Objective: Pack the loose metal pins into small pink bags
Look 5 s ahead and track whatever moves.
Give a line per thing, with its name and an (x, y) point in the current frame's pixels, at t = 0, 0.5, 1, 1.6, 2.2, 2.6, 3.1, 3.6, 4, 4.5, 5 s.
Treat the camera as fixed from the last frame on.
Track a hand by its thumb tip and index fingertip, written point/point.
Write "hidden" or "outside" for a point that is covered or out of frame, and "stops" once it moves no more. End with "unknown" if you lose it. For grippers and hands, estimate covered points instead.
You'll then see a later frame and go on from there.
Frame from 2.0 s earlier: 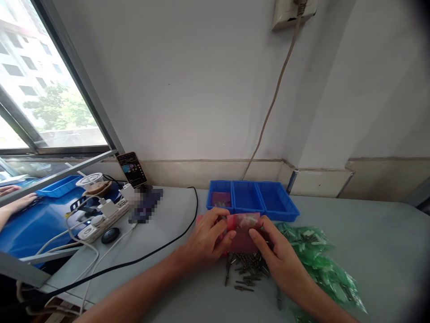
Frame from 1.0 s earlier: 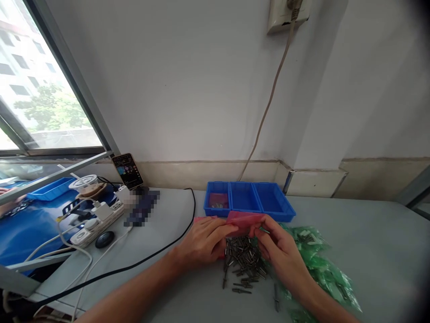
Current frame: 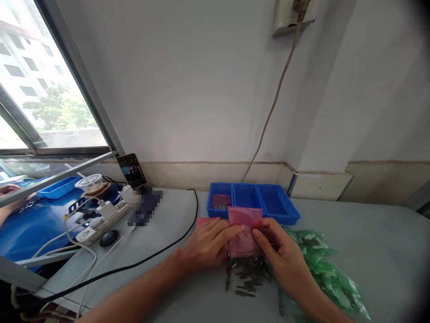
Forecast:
small pink bag with pins: (245, 231) (244, 232) (242, 239) (243, 238) (253, 236) (248, 224) (244, 220) (241, 215) (243, 222) (216, 200) (222, 200)
left hand: (226, 237)/(244, 228) (230, 234)/(241, 229) (227, 235)/(237, 234) (239, 240)/(234, 244) (233, 240)/(243, 231) (227, 234)/(243, 225) (233, 239)/(240, 217) (225, 233)/(238, 215) (227, 230)/(241, 224) (210, 195)/(204, 184) (222, 195)/(223, 193)
right hand: (255, 229)/(252, 231) (254, 230)/(255, 220) (254, 231)/(250, 232) (258, 230)/(262, 225) (266, 221)/(258, 234) (259, 228)/(255, 231) (255, 227)/(251, 229) (251, 217)/(252, 207) (257, 224)/(254, 220) (261, 222)/(255, 216) (261, 223)/(253, 218)

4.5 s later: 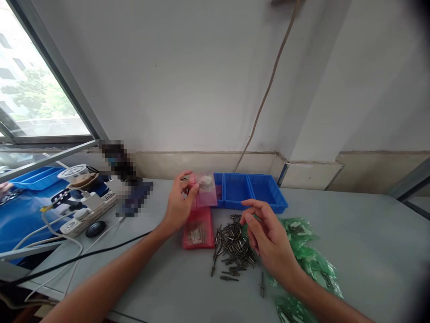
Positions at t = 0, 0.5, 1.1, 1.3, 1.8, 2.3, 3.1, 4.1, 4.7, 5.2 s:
small pink bag with pins: (204, 190) (212, 190) stops
small pink bag with pins: (198, 230) (198, 230) (198, 230) (198, 230) (198, 230) (201, 230) (213, 240) (220, 241) (227, 223) (225, 229)
left hand: (198, 185)/(193, 174) (212, 185)/(214, 183) (214, 187)/(217, 180) (215, 189)/(215, 186) (215, 205)/(214, 207) (209, 238)/(211, 227) (213, 212)/(217, 207) (218, 220)/(223, 223) (220, 228)/(221, 223) (220, 234)/(216, 236)
right hand: (248, 212)/(243, 205) (247, 213)/(241, 208) (239, 218)/(234, 220) (238, 221)/(232, 224) (237, 224)/(230, 230) (235, 225)/(230, 232) (231, 234)/(225, 243) (235, 230)/(229, 233) (236, 225)/(232, 227) (237, 227)/(236, 234)

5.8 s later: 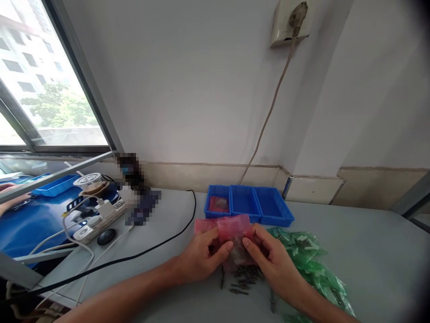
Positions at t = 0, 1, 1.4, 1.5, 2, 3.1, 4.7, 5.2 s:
small pink bag with pins: (235, 238) (240, 232) (243, 236) (242, 236) (247, 234) (246, 230) (236, 234) (236, 231)
left hand: (230, 244)/(228, 247) (232, 241)/(221, 249) (232, 243)/(221, 252) (233, 243)/(222, 253) (237, 242)/(223, 254) (234, 236)/(227, 239) (229, 244)/(231, 237) (230, 245)/(233, 235)
right hand: (243, 237)/(247, 249) (240, 240)/(239, 241) (240, 242)/(234, 237) (241, 241)/(234, 238) (242, 238)/(239, 236) (242, 232)/(237, 224) (240, 239)/(239, 243) (240, 239)/(252, 250)

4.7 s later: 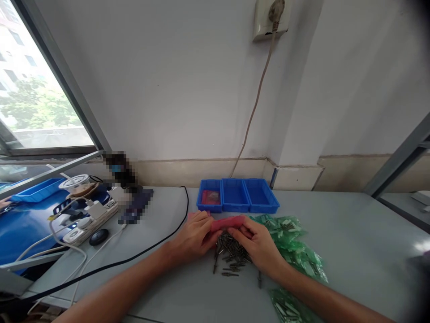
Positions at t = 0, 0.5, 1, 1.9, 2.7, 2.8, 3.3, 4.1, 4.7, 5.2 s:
left hand: (220, 233)/(222, 227) (221, 234)/(223, 224) (223, 231)/(227, 220) (224, 228)/(226, 220) (224, 230)/(226, 221) (224, 229)/(225, 222) (223, 230)/(225, 223) (224, 230)/(227, 220) (219, 222)/(221, 225) (220, 223)/(222, 226)
right hand: (230, 228)/(230, 231) (230, 228)/(242, 237) (230, 226)/(232, 231) (230, 226)/(233, 232) (229, 228)/(229, 232) (228, 228)/(228, 232) (228, 229)/(231, 236) (229, 227)/(227, 229) (234, 222)/(230, 227) (232, 224)/(229, 225)

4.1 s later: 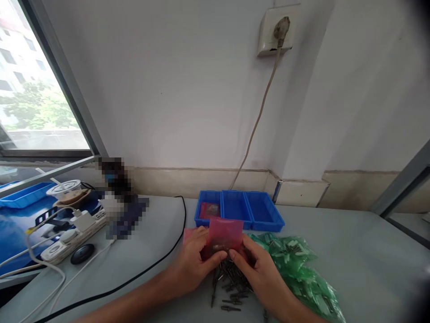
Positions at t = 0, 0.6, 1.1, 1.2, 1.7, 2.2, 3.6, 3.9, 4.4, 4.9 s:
small pink bag with pins: (224, 238) (228, 237) (229, 242) (229, 242) (228, 241) (231, 239) (226, 249) (223, 235) (203, 204) (211, 211)
left hand: (224, 252)/(227, 239) (219, 243)/(221, 245) (220, 244)/(221, 246) (221, 247)/(221, 246) (220, 246)/(218, 239) (213, 246)/(219, 236) (212, 242)/(223, 234) (213, 234)/(216, 233) (196, 207)/(199, 204) (205, 215)/(210, 209)
right hand: (230, 249)/(227, 251) (235, 243)/(231, 249) (234, 245)/(229, 246) (233, 245)/(228, 245) (233, 246)/(231, 253) (235, 241)/(228, 241) (237, 236)/(237, 233) (236, 241)/(231, 243) (236, 241)/(232, 237) (233, 245)/(228, 243)

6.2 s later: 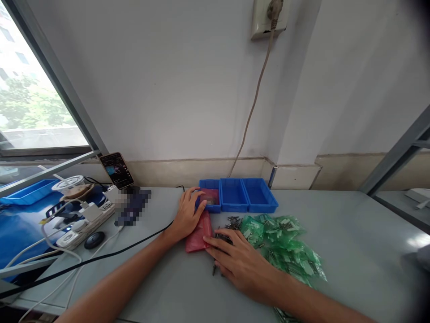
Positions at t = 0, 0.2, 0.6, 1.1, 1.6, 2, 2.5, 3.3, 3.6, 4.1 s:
small pink bag with pins: (199, 233) (199, 234) (202, 232) (224, 220) (218, 223) (225, 226) (224, 215) (224, 222) (223, 220) (223, 218)
left hand: (204, 201)/(206, 195) (199, 198)/(201, 192) (197, 199)/(200, 193) (211, 224)/(215, 207) (214, 222)/(218, 222) (217, 231)/(217, 236) (213, 231)/(224, 221) (214, 227)/(224, 217) (213, 221)/(222, 215) (218, 222)/(219, 220)
right hand: (219, 261)/(203, 249) (220, 259)/(204, 251) (225, 250)/(209, 242) (240, 224)/(232, 210) (234, 229)/(226, 215) (238, 221)/(239, 216) (235, 220)/(230, 218) (238, 218)/(232, 220) (237, 220)/(230, 218) (236, 219)/(233, 223)

